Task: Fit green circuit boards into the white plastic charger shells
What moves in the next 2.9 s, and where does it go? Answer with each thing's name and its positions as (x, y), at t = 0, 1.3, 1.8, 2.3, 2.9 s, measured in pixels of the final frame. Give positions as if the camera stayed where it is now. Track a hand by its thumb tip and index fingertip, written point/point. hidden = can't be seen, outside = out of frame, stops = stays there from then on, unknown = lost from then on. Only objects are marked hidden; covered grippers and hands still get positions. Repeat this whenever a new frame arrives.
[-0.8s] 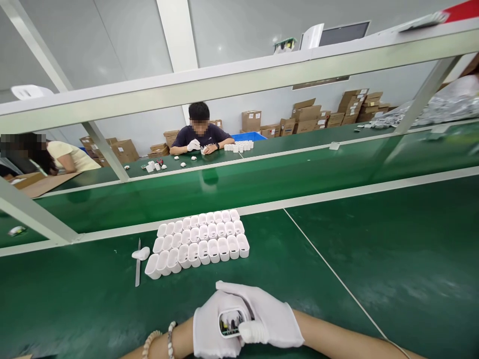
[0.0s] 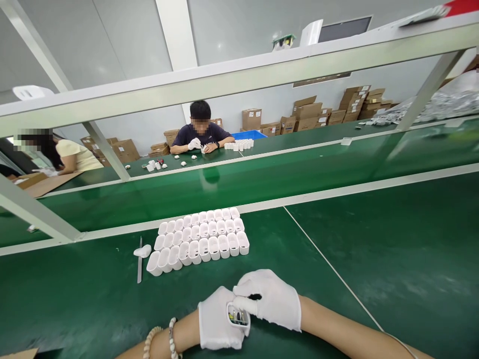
white charger shell with circuit board: (238, 317) (238, 325) (242, 312) (236, 281) (268, 219)
left hand: (251, 304)/(240, 328) (252, 304)/(232, 323) (252, 325)/(244, 317) (243, 289)/(241, 275) (246, 295)/(251, 275)
right hand: (228, 295)/(252, 310) (239, 310)/(238, 304) (238, 301)/(247, 297) (243, 255)/(237, 294) (256, 219)/(261, 221)

